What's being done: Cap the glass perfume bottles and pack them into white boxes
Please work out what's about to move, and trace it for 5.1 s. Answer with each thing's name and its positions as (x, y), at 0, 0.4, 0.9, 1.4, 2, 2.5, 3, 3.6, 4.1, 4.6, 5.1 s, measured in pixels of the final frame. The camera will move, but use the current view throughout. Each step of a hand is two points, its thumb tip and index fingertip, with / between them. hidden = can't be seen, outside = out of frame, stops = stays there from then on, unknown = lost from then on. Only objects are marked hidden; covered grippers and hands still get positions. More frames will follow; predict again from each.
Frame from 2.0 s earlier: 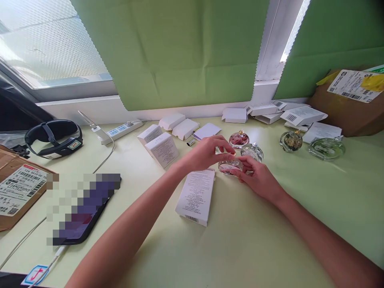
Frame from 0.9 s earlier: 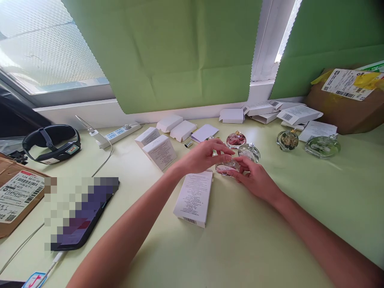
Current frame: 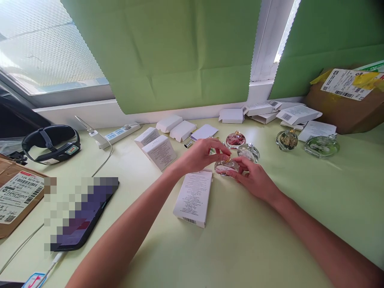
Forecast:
gold bottle cap: hidden hidden hidden hidden hidden hidden (213, 139) hidden hidden (227, 148) (224, 157)
pale green glass perfume bottle: hidden hidden (214, 145) (214, 145) (214, 145) (212, 144) (194, 143) (187, 144) stops
left hand: (229, 156)/(232, 157) (232, 155)/(229, 147) (231, 156)/(224, 141) (232, 152)/(222, 140) (192, 155)/(199, 147) (207, 149)/(207, 132) (190, 148)/(194, 130) (217, 141)/(219, 138) (221, 136)/(221, 135) (229, 152)/(228, 149) (229, 160)/(227, 155)

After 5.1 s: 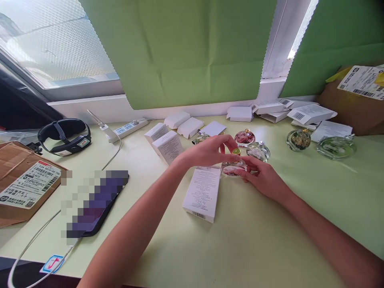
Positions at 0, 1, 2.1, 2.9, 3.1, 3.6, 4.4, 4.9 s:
pink glass perfume bottle: (233, 169) (234, 167) (245, 159) (218, 146) (220, 141) (229, 124) (233, 164) (233, 164)
white perfume box with printed text: (202, 194) (202, 194) (204, 182) (217, 169) (216, 169) (208, 172) (205, 168) (215, 177)
gold bottle cap: (236, 153) (237, 157) (257, 140) (223, 123) (224, 118) (235, 96) (237, 152) (237, 152)
left hand: (242, 156)/(238, 152) (245, 151)/(234, 163) (202, 173)/(201, 168) (211, 167)/(215, 160) (211, 168)/(215, 163) (203, 155)/(201, 161) (196, 152)/(201, 154) (208, 160)/(212, 161)
right hand: (237, 170)/(235, 161) (237, 171)/(236, 162) (249, 160)/(248, 152) (224, 148)/(220, 133) (226, 145)/(222, 130) (234, 128)/(233, 119) (227, 196)/(233, 166) (220, 218)/(213, 184)

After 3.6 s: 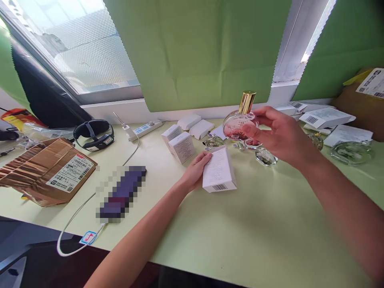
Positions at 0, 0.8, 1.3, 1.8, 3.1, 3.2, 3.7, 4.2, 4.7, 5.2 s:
pink glass perfume bottle: (241, 126) (243, 162) stops
white perfume box with printed text: (218, 170) (216, 166) (226, 175) (225, 175) (225, 169) (225, 170) (226, 170) (223, 172) (224, 169) (220, 161)
gold bottle cap: (247, 102) (246, 153) stops
left hand: (215, 154)/(212, 160) (208, 152)/(212, 154) (219, 159)/(223, 161) (221, 162)/(226, 165) (217, 158)/(222, 159) (217, 158)/(222, 160) (219, 159)/(224, 158) (220, 162)/(228, 159) (218, 165)/(220, 159) (208, 151)/(205, 161)
right hand: (244, 130)/(244, 122) (236, 192)/(243, 164) (230, 210)/(224, 179) (230, 206)/(223, 182) (233, 196)/(226, 172) (233, 198)/(226, 174) (236, 193)/(227, 177) (236, 195)/(225, 178) (239, 190)/(227, 173) (235, 187)/(232, 162)

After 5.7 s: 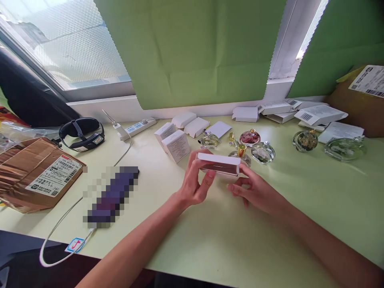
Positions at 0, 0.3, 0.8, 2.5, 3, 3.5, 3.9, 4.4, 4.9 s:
white perfume box with printed text: (219, 166) (233, 176) (233, 175) (233, 182) (233, 180) (232, 178) (229, 175) (220, 171) (212, 168)
left hand: (212, 172)/(214, 165) (222, 188)/(226, 171) (221, 186)/(226, 168) (218, 182)/(230, 177) (218, 183)/(230, 178) (219, 179)/(230, 174) (218, 175)/(226, 171) (210, 166)/(216, 162) (203, 161)/(209, 154)
right hand: (228, 185)/(226, 168) (228, 186)/(224, 172) (230, 185)/(226, 175) (229, 187)/(223, 177) (230, 189)/(223, 178) (228, 187)/(223, 175) (229, 190)/(231, 186) (226, 192)/(222, 181) (243, 164)/(248, 151)

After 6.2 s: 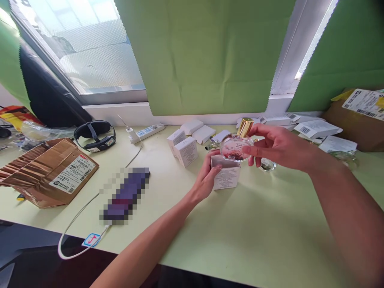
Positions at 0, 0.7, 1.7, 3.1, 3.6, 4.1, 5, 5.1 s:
pink glass perfume bottle: (237, 148) (229, 155) (229, 159) (228, 170) hidden hidden hidden hidden
gold bottle cap: (244, 128) (230, 139) (223, 152) (230, 165) (230, 165) (230, 165) hidden hidden
left hand: (220, 165)/(221, 154) (224, 166)/(220, 156) (223, 167)/(222, 158) (217, 162)/(223, 158) (217, 161)/(222, 156) (219, 162)/(224, 153) (222, 165)/(222, 166) (222, 165)/(215, 162)
right hand: (242, 154)/(238, 141) (232, 155)/(229, 145) (228, 165)/(227, 158) (236, 168)/(240, 167) (233, 163)/(244, 170) (234, 161)/(236, 169) (237, 160)/(231, 163) (236, 162)/(228, 161)

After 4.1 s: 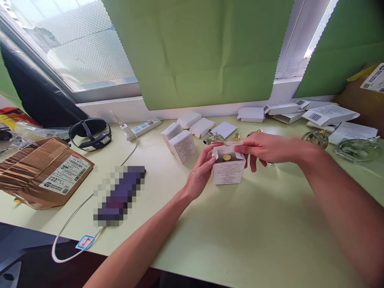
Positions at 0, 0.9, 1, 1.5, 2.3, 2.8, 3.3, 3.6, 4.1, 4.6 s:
left hand: (216, 157)/(222, 146) (219, 159)/(219, 161) (220, 160)/(212, 157) (219, 161)/(227, 160) (221, 160)/(229, 159) (221, 161)/(230, 161) (221, 161)/(227, 160) (222, 161)/(226, 156) (219, 159)/(223, 155) (220, 160)/(226, 158)
right hand: (233, 155)/(236, 163) (236, 154)/(231, 157) (235, 156)/(227, 155) (234, 163)/(221, 153) (234, 155)/(224, 151) (236, 163)/(226, 156) (236, 161)/(225, 156) (235, 162)/(225, 157) (233, 160)/(225, 154) (231, 161)/(225, 159)

